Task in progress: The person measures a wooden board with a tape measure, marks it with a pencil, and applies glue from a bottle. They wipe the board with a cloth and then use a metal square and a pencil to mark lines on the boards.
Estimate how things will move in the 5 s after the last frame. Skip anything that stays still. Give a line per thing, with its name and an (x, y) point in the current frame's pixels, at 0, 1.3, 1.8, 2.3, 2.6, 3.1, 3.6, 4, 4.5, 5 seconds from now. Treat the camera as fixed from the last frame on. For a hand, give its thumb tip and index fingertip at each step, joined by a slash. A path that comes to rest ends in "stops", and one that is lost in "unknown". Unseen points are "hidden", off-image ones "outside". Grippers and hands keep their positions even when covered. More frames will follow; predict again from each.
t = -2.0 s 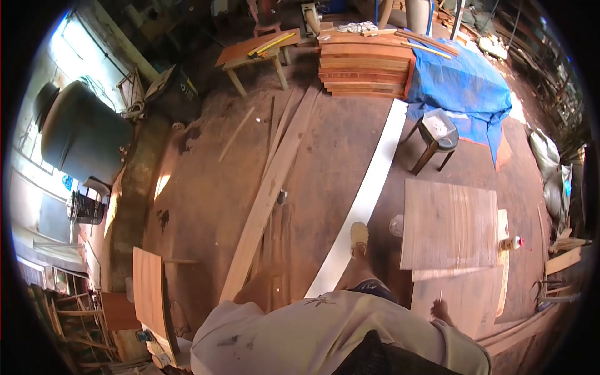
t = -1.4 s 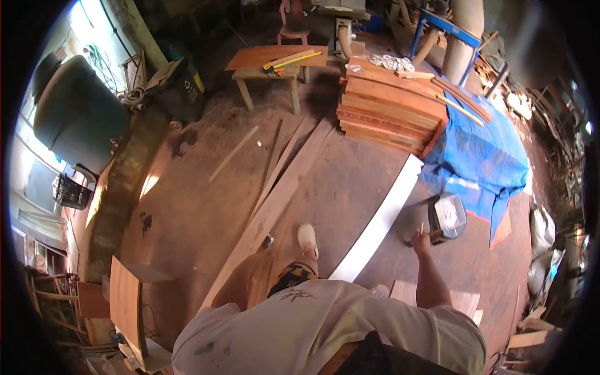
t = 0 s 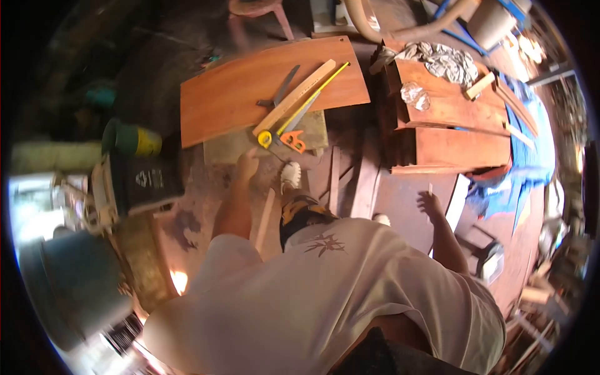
metal try square with dark handle: (282, 89) (383, 274) (360, 368) (406, 374) outside outside outside outside outside (449, 370)
pale yellow pencil: (430, 189) hidden outside outside outside outside outside outside outside outside
left hand: (256, 155)/(255, 149) (383, 286)/(378, 283) (379, 366)/(373, 362) (418, 367)/(422, 362) outside/(430, 373) outside/(443, 373) outside outside/(451, 374) outside (453, 371)/(455, 367)
right hand: (422, 193)/(417, 194) (322, 346)/(321, 342) outside outside outside outside outside outside outside outside

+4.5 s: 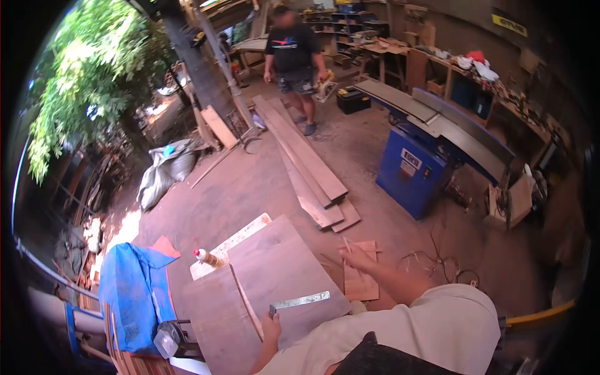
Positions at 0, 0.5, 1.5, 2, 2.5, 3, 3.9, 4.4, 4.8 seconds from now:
metal try square with dark handle: (296, 302) (272, 309) (250, 342) (261, 328) (279, 316) (298, 292) (298, 289) (306, 284) (306, 287)
pale yellow pencil: (347, 246) (323, 262) (135, 350) (304, 297) (348, 279) (351, 277) (341, 275) (322, 285) (321, 284)
left hand: (277, 315)/(272, 313) (255, 320)/(250, 319) (244, 348)/(241, 348) (247, 340)/(245, 342) (258, 318)/(254, 318) (278, 288)/(273, 286) (279, 284)/(275, 283) (292, 285)/(288, 282) (288, 288)/(285, 286)
right hand: (341, 253)/(337, 250) (314, 268)/(313, 268) outside (296, 304)/(300, 301) (348, 286)/(353, 286) (349, 283)/(353, 284) (338, 281)/(344, 282) (318, 286)/(325, 292) (317, 290)/(322, 295)

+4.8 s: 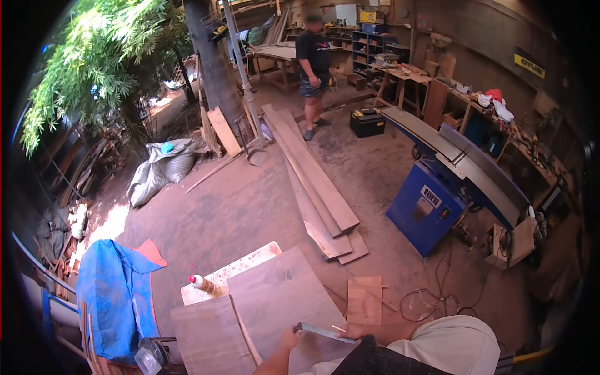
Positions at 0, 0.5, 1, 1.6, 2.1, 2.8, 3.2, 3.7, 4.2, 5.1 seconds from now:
metal try square with dark handle: (322, 331) (325, 334) (326, 331) (319, 323) (312, 303) (301, 257) (300, 255) (300, 255) (302, 259) (303, 262)
pale yellow pencil: (339, 329) (342, 331) (342, 330) (339, 331) (326, 308) (310, 278) (311, 278) (313, 277) (328, 264) (343, 261)
left hand: (301, 331)/(296, 328) (304, 338)/(301, 334) (303, 333)/(300, 331) (296, 321)/(294, 318) (289, 304)/(287, 300) (288, 250)/(286, 245) (286, 248)/(282, 244) (288, 250)/(284, 245) (296, 253)/(285, 245) (298, 253)/(286, 245)
right hand: (335, 336)/(339, 340) (340, 339)/(343, 339) (339, 337)/(343, 338) (338, 341)/(336, 331) (334, 318)/(334, 312) (311, 281)/(314, 273) (310, 279)/(311, 271) (310, 278)/(311, 271) (322, 264)/(322, 265) (347, 257)/(342, 259)

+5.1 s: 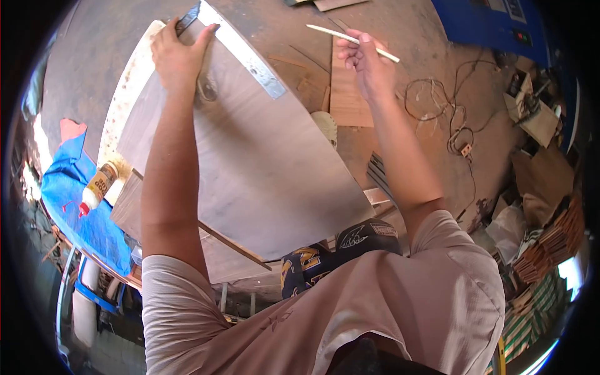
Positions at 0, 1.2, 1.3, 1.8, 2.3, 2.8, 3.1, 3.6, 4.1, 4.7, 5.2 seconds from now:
pale yellow pencil: (353, 40) (247, 18) (243, 18) (245, 19) (245, 27) (272, 58) (246, 30) (270, 56) (274, 52) (274, 48) (264, 51)
left hand: (216, 27)/(179, 19) (215, 30)/(177, 17) (213, 29)/(176, 17) (213, 29)/(177, 17) (212, 30)/(176, 18) (214, 30)/(178, 18) (211, 31)/(176, 18) (210, 33)/(171, 22) (203, 37)/(165, 26) (198, 39)/(157, 25) (240, 63)/(221, 35)
right hand: (368, 34)/(349, 32) (224, 15)/(224, 5) (220, 15)/(218, 6) (220, 15)/(218, 7) (223, 20)/(221, 12) (245, 48)/(246, 43) (221, 24)/(223, 23) (249, 58)/(256, 54) (248, 63)/(258, 62) (250, 63)/(265, 59) (243, 64)/(251, 63)

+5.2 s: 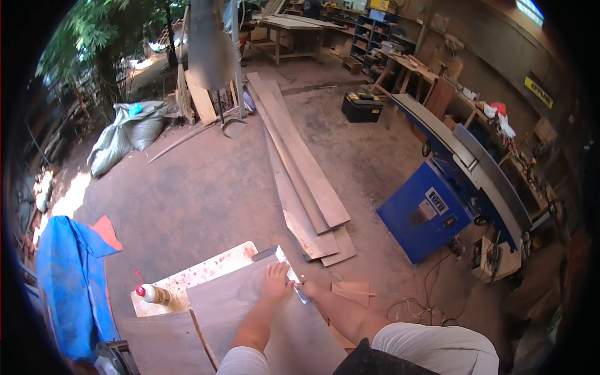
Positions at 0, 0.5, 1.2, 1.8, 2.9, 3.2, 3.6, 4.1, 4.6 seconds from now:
pale yellow pencil: (303, 279) (297, 280) hidden hidden hidden hidden hidden hidden (402, 351)
left hand: (293, 281)/(288, 266) (297, 295)/(288, 266) (299, 292)/(288, 267) (301, 292)/(288, 266) stops
right hand: (293, 283)/(295, 284) (292, 285)/(295, 281) (292, 285)/(296, 284) (292, 285)/(295, 284) (367, 343)/(371, 344) (363, 339)/(367, 339) (386, 345)/(390, 343) (384, 342)/(387, 342) (393, 353)/(396, 352)

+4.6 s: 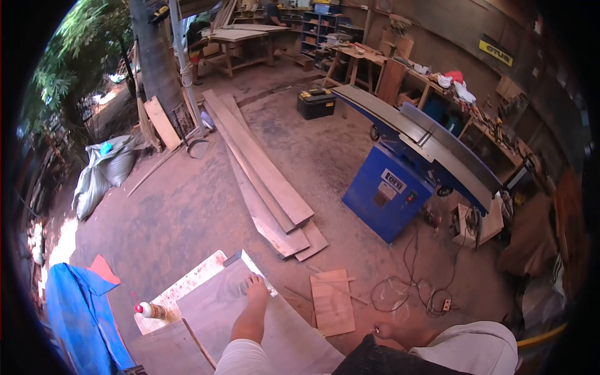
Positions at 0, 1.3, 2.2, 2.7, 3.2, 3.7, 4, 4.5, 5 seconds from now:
pale yellow pencil: (378, 329) hidden (391, 279) (367, 269) (332, 165) (320, 145) (317, 143) (322, 130) (325, 135)
right hand: (369, 332)/(373, 331) (400, 330)/(404, 328) (385, 282)/(387, 279) (363, 271)/(364, 268) (330, 162)/(331, 161) (316, 147)/(319, 140) (317, 145)/(319, 138) (319, 143)/(320, 137) (323, 146)/(324, 141)

